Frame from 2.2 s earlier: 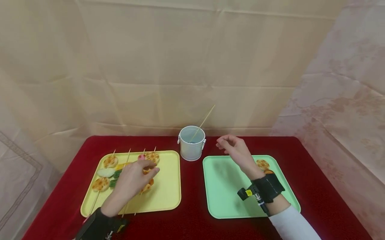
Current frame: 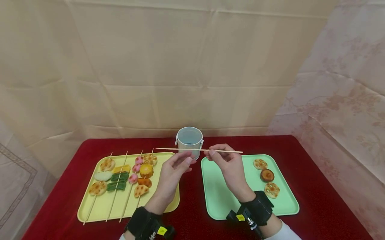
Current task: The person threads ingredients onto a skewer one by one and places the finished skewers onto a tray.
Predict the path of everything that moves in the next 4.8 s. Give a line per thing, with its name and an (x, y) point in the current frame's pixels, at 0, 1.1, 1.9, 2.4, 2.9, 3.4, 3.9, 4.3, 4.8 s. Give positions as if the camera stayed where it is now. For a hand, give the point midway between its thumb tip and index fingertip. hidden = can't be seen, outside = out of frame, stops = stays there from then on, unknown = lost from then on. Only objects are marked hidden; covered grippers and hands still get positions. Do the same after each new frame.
wooden skewer: (200, 150) (168, 149) (172, 155) (176, 153) (179, 160) (179, 162) (178, 162) (179, 161) (182, 165)
lotus root slice: (260, 164) (260, 164) (260, 164) (260, 164) (259, 164) (258, 162) (255, 160) (238, 154) (218, 155)
left hand: (191, 155) (176, 150) (177, 158) (177, 162) (179, 168) (179, 170) (178, 170) (178, 169) (179, 173)
right hand: (210, 149) (206, 167) (226, 161) (253, 155) (259, 163) (258, 162) (255, 159) (240, 152) (220, 152)

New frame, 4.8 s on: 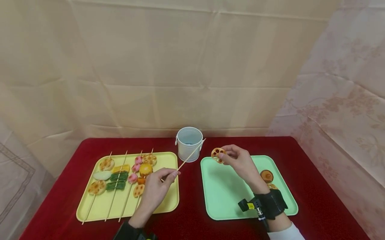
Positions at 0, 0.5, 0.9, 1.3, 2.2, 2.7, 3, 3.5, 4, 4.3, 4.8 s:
wooden skewer: (182, 165) (184, 168) (186, 170) (187, 170) (187, 173) (188, 172) (190, 172) (190, 170) (191, 171) (188, 170) (187, 170)
lotus root slice: (218, 155) (216, 152) (216, 149) (217, 147) (205, 157) (201, 159) (199, 162) (192, 168) (192, 170) (188, 170) (187, 171)
left hand: (179, 173) (179, 176) (181, 178) (181, 179) (183, 179) (184, 179) (186, 178) (187, 179) (187, 179) (184, 179) (183, 180)
right hand: (220, 152) (218, 149) (219, 147) (221, 145) (208, 155) (204, 158) (201, 159) (195, 164) (196, 166) (219, 163) (252, 162)

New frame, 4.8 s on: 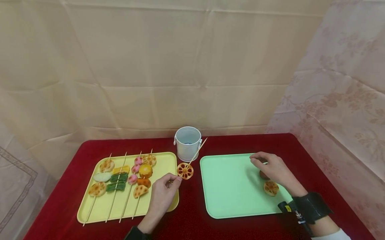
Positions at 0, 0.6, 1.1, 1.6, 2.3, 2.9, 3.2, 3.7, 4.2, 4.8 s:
wooden skewer: (186, 170) (185, 171) (185, 171) (186, 171) (187, 172) stops
lotus root slice: (185, 171) (184, 172) (184, 172) (185, 172) (186, 173) stops
brown mushroom cap: (265, 175) (265, 174) (262, 171) (247, 159) (223, 148) (219, 147) (218, 146) (216, 146) (212, 150) (201, 159)
right hand: (251, 160) (264, 170) (262, 169) (247, 157) (222, 144) (221, 144) (220, 144) (218, 144) (214, 148) (202, 158)

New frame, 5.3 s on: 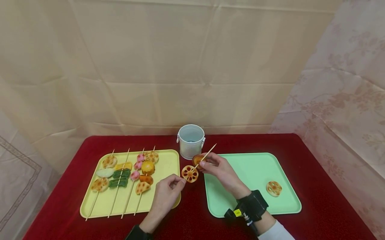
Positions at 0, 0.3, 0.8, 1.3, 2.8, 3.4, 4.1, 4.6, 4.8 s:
wooden skewer: (191, 173) (190, 173) (190, 172) (186, 169) (182, 169) (183, 169) (186, 170) (189, 172) (191, 173)
lotus root slice: (189, 174) (190, 174) (189, 173) (185, 170) (181, 171) (182, 170) (186, 171) (188, 173) (189, 175)
brown mushroom cap: (200, 161) (199, 162) (198, 161) (195, 159) (190, 159) (191, 158) (195, 160) (197, 162) (200, 165)
lotus root slice: (274, 189) (274, 189) (274, 189) hidden (273, 188) (268, 182) (236, 152) (229, 146) (228, 147)
left hand: (186, 182) (185, 182) (185, 180) (181, 179) (177, 179) (179, 178) (181, 179) (182, 181) (185, 183)
right hand: (200, 159) (199, 160) (204, 159) (231, 159) (269, 188) (264, 179) (237, 147) (231, 141) (230, 142)

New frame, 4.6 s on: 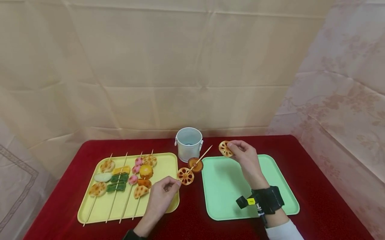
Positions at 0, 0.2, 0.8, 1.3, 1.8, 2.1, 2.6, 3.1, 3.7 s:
wooden skewer: (187, 175) (189, 176) (190, 178) (189, 177) (190, 176) (189, 177) (189, 177) (188, 179) (169, 177)
lotus root slice: (186, 176) (188, 178) (189, 180) (188, 178) (188, 177) (187, 179) (187, 179) (186, 182) (168, 181)
brown mushroom cap: (195, 165) (198, 168) (200, 170) (199, 168) (198, 167) (197, 168) (197, 169) (195, 170) (173, 168)
lotus root slice: (226, 149) (225, 150) (222, 150) (212, 156) (207, 157) (206, 158) (206, 158) (203, 159) (178, 155)
left hand: (181, 184) (183, 186) (184, 188) (183, 186) (183, 186) (183, 187) (183, 186) (182, 191) (168, 194)
right hand: (228, 143) (228, 145) (226, 145) (217, 149) (211, 155) (210, 156) (210, 156) (206, 155) (211, 153)

